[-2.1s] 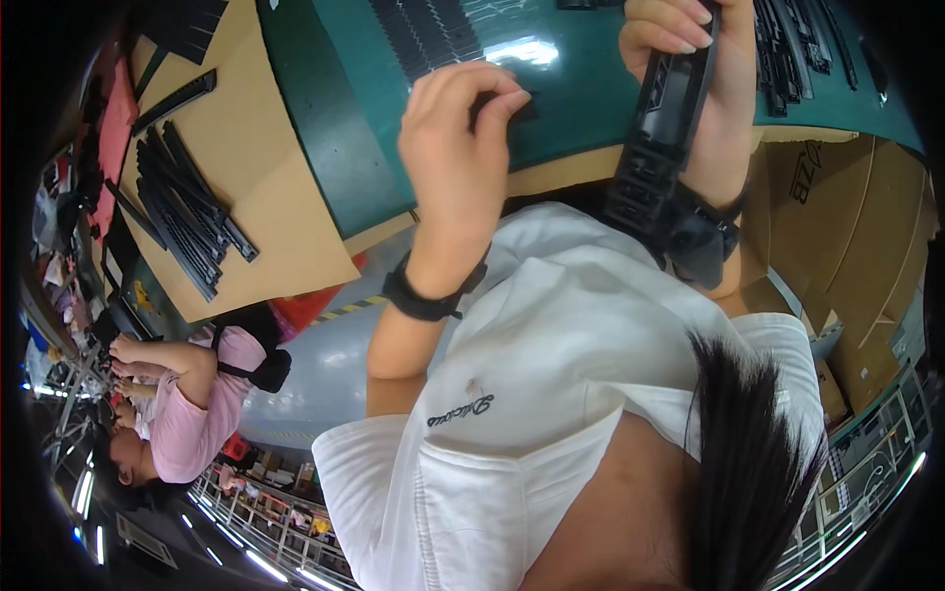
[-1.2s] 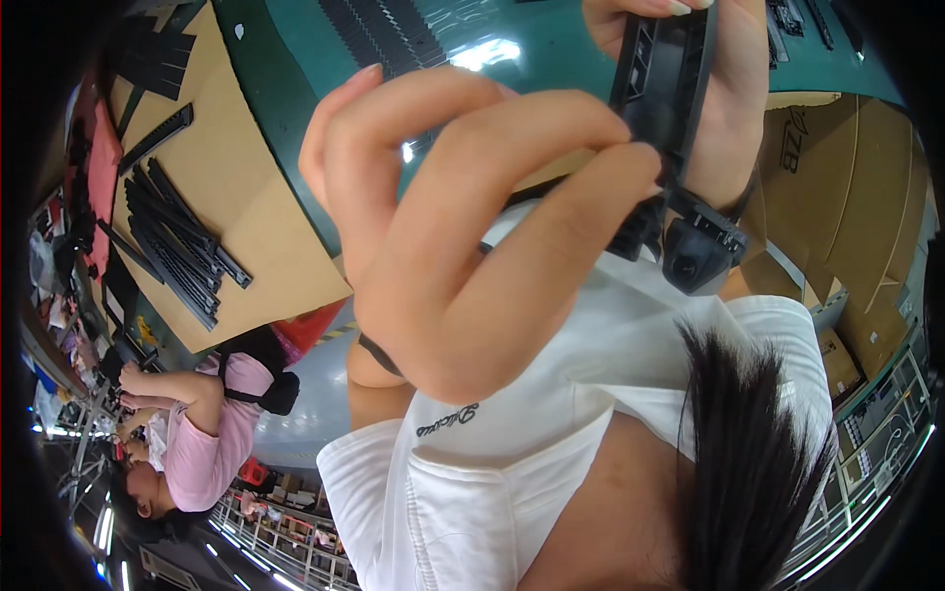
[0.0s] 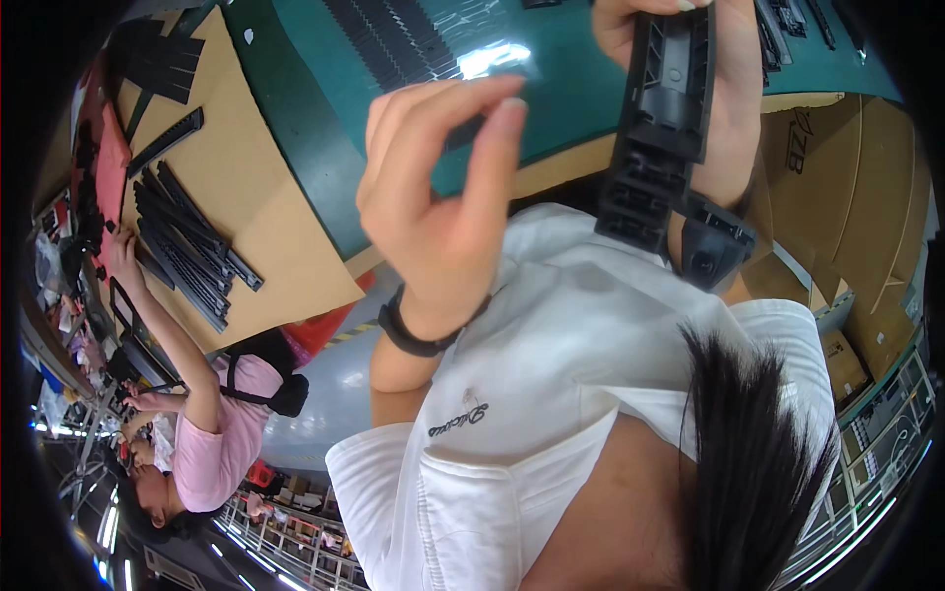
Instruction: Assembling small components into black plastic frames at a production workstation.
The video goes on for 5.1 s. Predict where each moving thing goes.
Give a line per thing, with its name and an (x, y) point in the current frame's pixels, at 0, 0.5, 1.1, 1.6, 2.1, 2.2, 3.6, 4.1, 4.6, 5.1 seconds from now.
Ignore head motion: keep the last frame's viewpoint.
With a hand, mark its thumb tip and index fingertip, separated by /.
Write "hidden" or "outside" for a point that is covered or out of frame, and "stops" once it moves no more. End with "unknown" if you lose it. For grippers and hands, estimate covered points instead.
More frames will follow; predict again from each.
bundle of black plastic frames: (664, 96) (671, 81) (661, 80) (656, 81) (652, 87) (649, 87) (661, 87) (659, 93) (661, 98) (685, 107)
left hand: (499, 110)/(498, 82) (494, 106)/(491, 104) (586, 155)/(590, 142) (598, 157)/(604, 144) (604, 173)/(610, 150) (605, 173)/(608, 149) (527, 172)/(539, 162) (571, 191)/(591, 177) (585, 205)/(605, 173) (617, 241)/(647, 208)

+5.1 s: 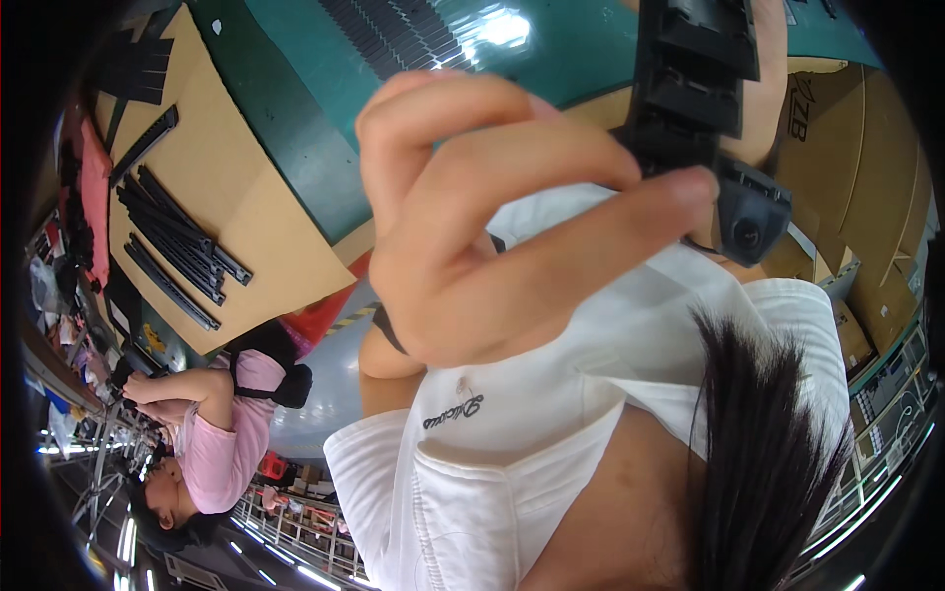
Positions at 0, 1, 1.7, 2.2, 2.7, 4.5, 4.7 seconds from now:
bundle of black plastic frames: (694, 59) (685, 52) (661, 38) (655, 36) (647, 32) (681, 50) (689, 52)
left hand: (630, 202)/(668, 159) (568, 81)/(628, 90) (566, 117)/(582, 95) (499, 93)/outside (587, 109)/(561, 22) (572, 149)/(575, 133) (617, 170)/(629, 138)

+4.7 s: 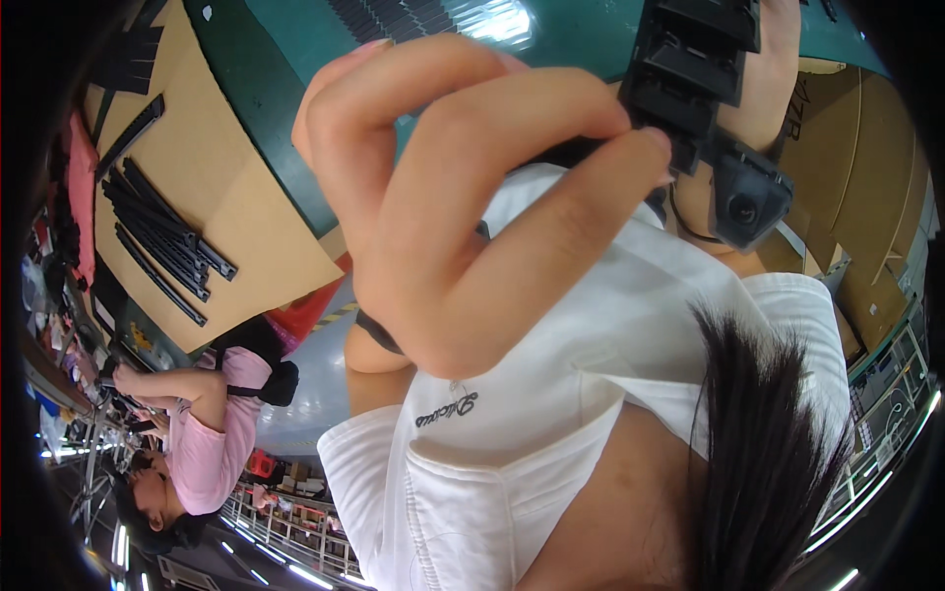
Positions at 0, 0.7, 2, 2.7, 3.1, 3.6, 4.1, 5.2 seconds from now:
bundle of black plastic frames: (694, 44) (698, 47) (123, 171) (157, 225) stops
left hand: (619, 161)/(638, 125) (624, 177)/(610, 76) (208, 194)/(190, 190) (264, 92)/(213, 85) outside outside (187, 18)/outside outside

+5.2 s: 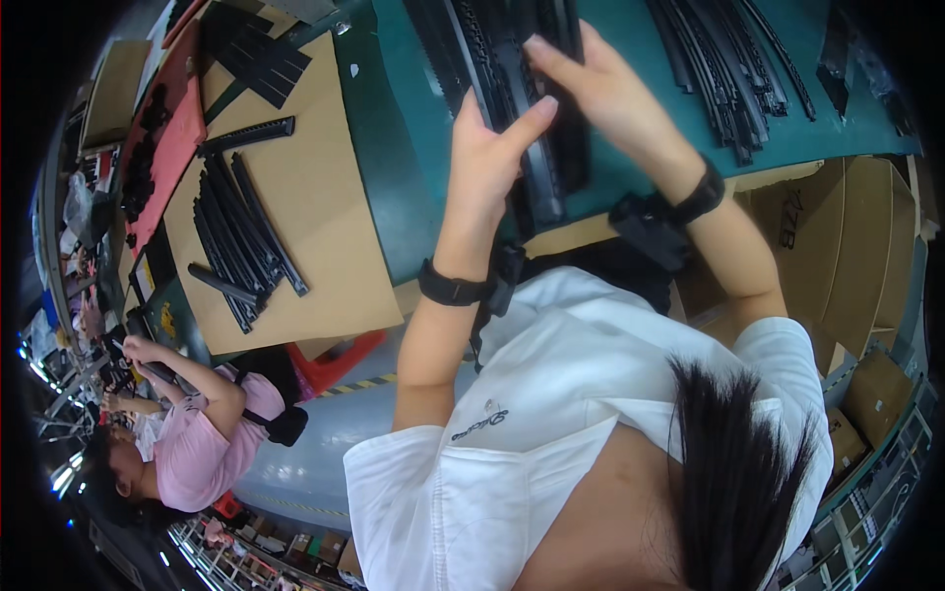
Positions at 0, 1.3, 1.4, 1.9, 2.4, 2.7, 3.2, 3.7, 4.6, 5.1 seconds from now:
bundle of black plastic frames: (524, 81) (585, 151) (583, 155) (566, 175) (613, 170) (644, 170) (647, 163) (647, 152) stops
left hand: (548, 88)/(526, 70) (583, 132)/(631, 155) (577, 115)/(624, 152) (567, 102)/(604, 145) (648, 219)/(638, 221) (664, 196)/(668, 239) (497, 125)/(508, 113) (509, 127)/(517, 120) (510, 130)/(517, 121) (505, 126)/(506, 119)
right hand: (526, 45)/(523, 35) (576, 7)/outside (554, 23)/outside (530, 76)/outside (595, 55)/(583, 53) (693, 121)/(650, 100) (659, 93)/(651, 102) (656, 79)/(646, 90) (651, 59)/(641, 69) (662, 43)/(657, 51)

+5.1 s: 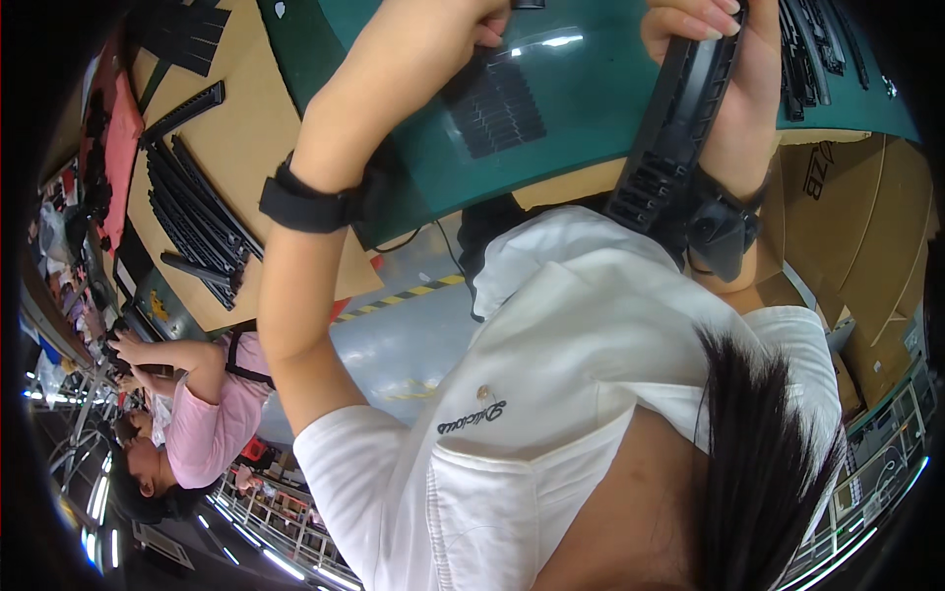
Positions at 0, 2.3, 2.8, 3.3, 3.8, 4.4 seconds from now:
bundle of black plastic frames: (687, 89) (717, 79) (722, 76) (677, 74) (667, 55) (676, 51)
left hand: (483, 45)/(483, 36) (553, 90)/(523, 34) (626, 106)/(557, 49) (616, 103)/(567, 39) (595, 77)/(560, 27) (557, 43)/(554, 38)

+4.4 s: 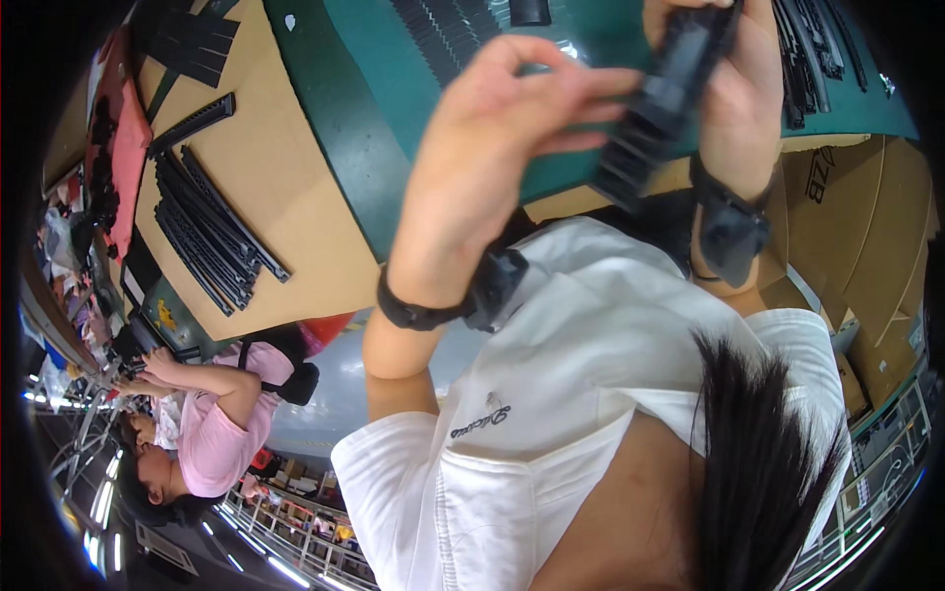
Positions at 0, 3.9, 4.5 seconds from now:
bundle of black plastic frames: (682, 66) hidden (705, 68)
left hand: (570, 64)/(565, 57) (548, 73)/(543, 68) (484, 61)/(487, 45)

